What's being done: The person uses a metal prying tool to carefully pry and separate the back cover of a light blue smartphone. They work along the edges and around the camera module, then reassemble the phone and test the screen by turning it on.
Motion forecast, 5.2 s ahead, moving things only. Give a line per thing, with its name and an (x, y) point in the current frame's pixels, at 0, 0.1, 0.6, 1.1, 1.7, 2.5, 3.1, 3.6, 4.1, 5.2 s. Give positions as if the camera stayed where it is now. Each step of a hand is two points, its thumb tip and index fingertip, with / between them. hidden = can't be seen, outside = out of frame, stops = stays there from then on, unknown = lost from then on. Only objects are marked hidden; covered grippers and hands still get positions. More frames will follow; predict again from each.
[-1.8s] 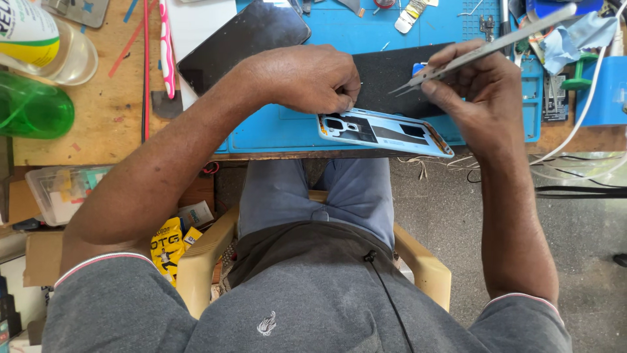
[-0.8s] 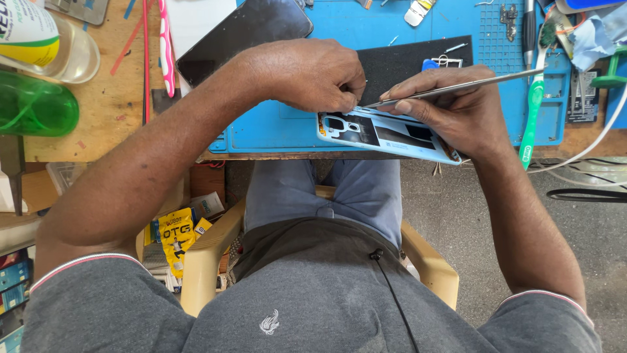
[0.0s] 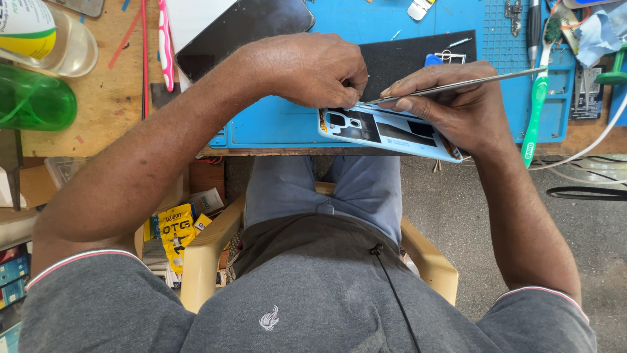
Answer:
light blue phone back cover: (389, 131) (389, 131) (385, 128) (385, 124) (386, 120) (388, 116) (389, 114) (389, 111) (385, 110) (391, 100)
metal tweezers: (458, 85) (458, 85) (458, 73) (456, 71) (455, 66) (457, 65) (457, 65) (458, 61) (457, 55) (443, 68)
left hand: (339, 100)/(335, 103) (339, 99)/(332, 103) (341, 90)/(334, 94) (343, 89)/(331, 93) (344, 87)/(332, 91) (344, 85)/(332, 89) (346, 81)/(333, 86) (347, 78)/(331, 81) (344, 74)/(331, 80) (349, 68)/(350, 69)
right hand: (398, 102)/(396, 93) (399, 101)/(396, 92) (399, 94)/(398, 83) (399, 89)/(397, 79) (398, 85)/(395, 77) (400, 83)/(395, 75) (399, 82)/(396, 73) (406, 82)/(398, 78) (403, 78)/(398, 75) (402, 75)/(402, 64)

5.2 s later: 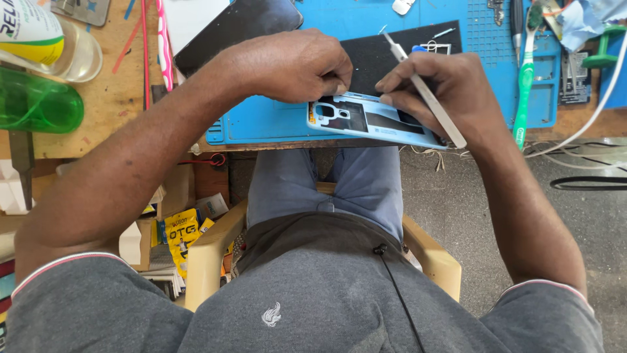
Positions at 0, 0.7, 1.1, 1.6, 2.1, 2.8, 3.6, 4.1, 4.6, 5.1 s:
light blue phone back cover: (377, 120) (389, 118) (383, 118) (392, 120) (395, 126) (357, 105) (345, 56) (339, 61) (340, 72) (343, 90)
metal tweezers: (424, 90) (436, 85) (428, 95) (402, 80) (401, 81) (416, 117) (452, 40) (440, 66) (465, 79) (461, 152)
left hand: (335, 90)/(337, 90) (327, 50)/(343, 65) (341, 106)/(336, 58) (352, 110)/(342, 62) (354, 115)/(344, 67) (324, 49)/(341, 17) (331, 58)/(329, 46) (348, 108)/(367, 73) (366, 129)/(367, 92) (375, 156)/(368, 97)
right hand: (385, 96)/(385, 87) (397, 96)/(398, 91) (393, 102)/(395, 92) (371, 86)/(373, 76) (364, 86)/(371, 79) (376, 119)/(383, 112) (405, 39)/(428, 28) (397, 63)/(421, 60) (429, 63)/(443, 55) (415, 138)/(429, 119)

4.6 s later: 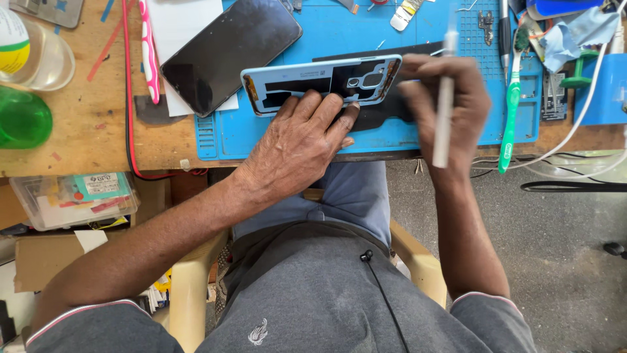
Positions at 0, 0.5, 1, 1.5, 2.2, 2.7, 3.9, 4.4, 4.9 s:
light blue phone back cover: (321, 84) (325, 103) (329, 106) (328, 107) (321, 108) (323, 106) stops
metal tweezers: (446, 96) (441, 167) (437, 161) (436, 161) (454, 139) (450, 136) (442, 129) stops
left hand: (348, 142)/(349, 105) (357, 170)/(351, 111) (357, 174)/(352, 115) (357, 175)/(354, 117) (351, 163)/(353, 118) (351, 160)/(354, 116) stops
right hand: (411, 79)/(425, 71) (396, 152)/(410, 133) (392, 138)/(394, 127) (392, 138)/(394, 129) (399, 127)/(402, 115) (391, 124)/(396, 112) (388, 120)/(392, 112) stops

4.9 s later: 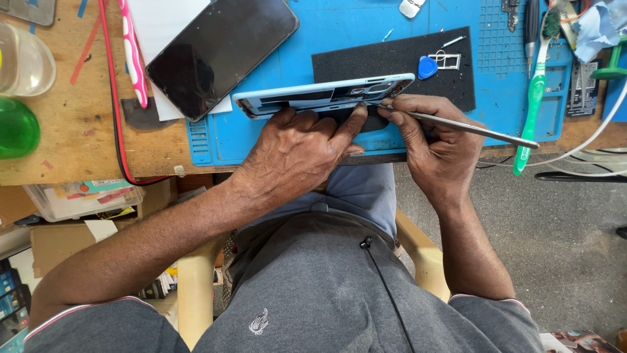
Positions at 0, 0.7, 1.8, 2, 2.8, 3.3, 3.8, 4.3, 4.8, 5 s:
light blue phone back cover: (322, 95) (322, 94) (322, 88) (322, 85) (322, 78) (329, 84) stops
metal tweezers: (454, 124) (452, 126) (448, 126) (450, 125) (477, 117) (454, 135) (445, 144) (444, 142) (464, 133) (472, 133)
left hand: (354, 153)/(357, 107) (354, 152)/(359, 104) (351, 145)/(359, 98) (349, 144)/(358, 98) (353, 135)/(360, 94) (357, 140)/(364, 98) stops
right hand: (393, 114)/(397, 104) (392, 114)/(396, 104) (393, 115)/(397, 105) (393, 113)/(396, 105) (421, 106)/(426, 98) (402, 118)/(408, 106) (397, 121)/(401, 113) (395, 120)/(398, 112) (409, 116)/(412, 102) (415, 116)/(416, 103)

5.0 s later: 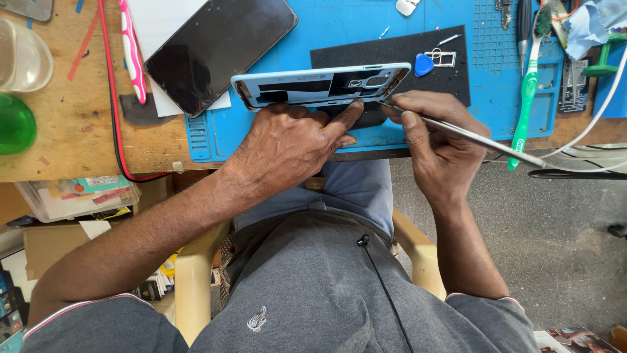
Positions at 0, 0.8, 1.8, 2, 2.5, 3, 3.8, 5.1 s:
light blue phone back cover: (321, 86) (324, 83) (335, 95) (335, 95) (332, 92) (327, 90) (321, 86) (320, 89)
metal tweezers: (460, 131) (487, 128) (477, 95) (477, 93) (471, 91) (470, 86) (461, 73) (457, 85)
left hand: (349, 143)/(355, 100) (353, 141)/(358, 99) (361, 149)/(366, 106) (359, 150)/(365, 107) (358, 148)/(362, 106) (356, 147)/(360, 107) (351, 149)/(357, 107) (345, 147)/(355, 105)
right hand: (405, 115)/(406, 103) (425, 114)/(433, 97) (407, 100)/(419, 94) (406, 98)/(417, 94) (402, 100)/(412, 94) (399, 96)/(409, 92) (397, 88)/(404, 86) (392, 96)/(402, 91)

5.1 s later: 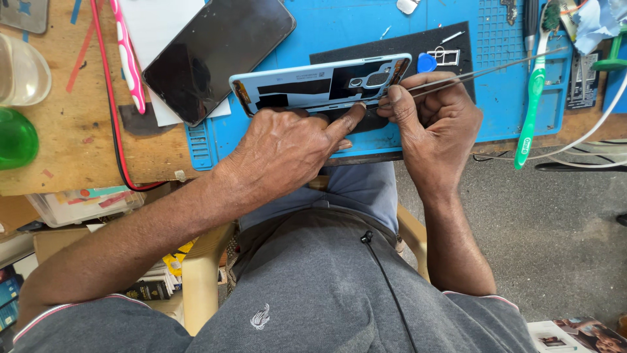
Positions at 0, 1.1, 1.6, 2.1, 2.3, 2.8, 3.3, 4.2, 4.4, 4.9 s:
light blue phone back cover: (320, 85) (315, 82) (314, 82) (312, 83) stops
left hand: (347, 144)/(356, 101) (344, 143)/(356, 102) (344, 143)/(356, 101) (344, 146)/(353, 105) (343, 144)/(356, 103) (337, 146)/(351, 101) (334, 146)/(351, 101) (329, 146)/(348, 104) (332, 145)/(351, 104) (336, 145)/(352, 102)
right hand: (394, 91)/(404, 85) (392, 90)/(399, 85) (389, 90)/(398, 84) (389, 87)/(397, 83) (389, 90)/(397, 84) stops

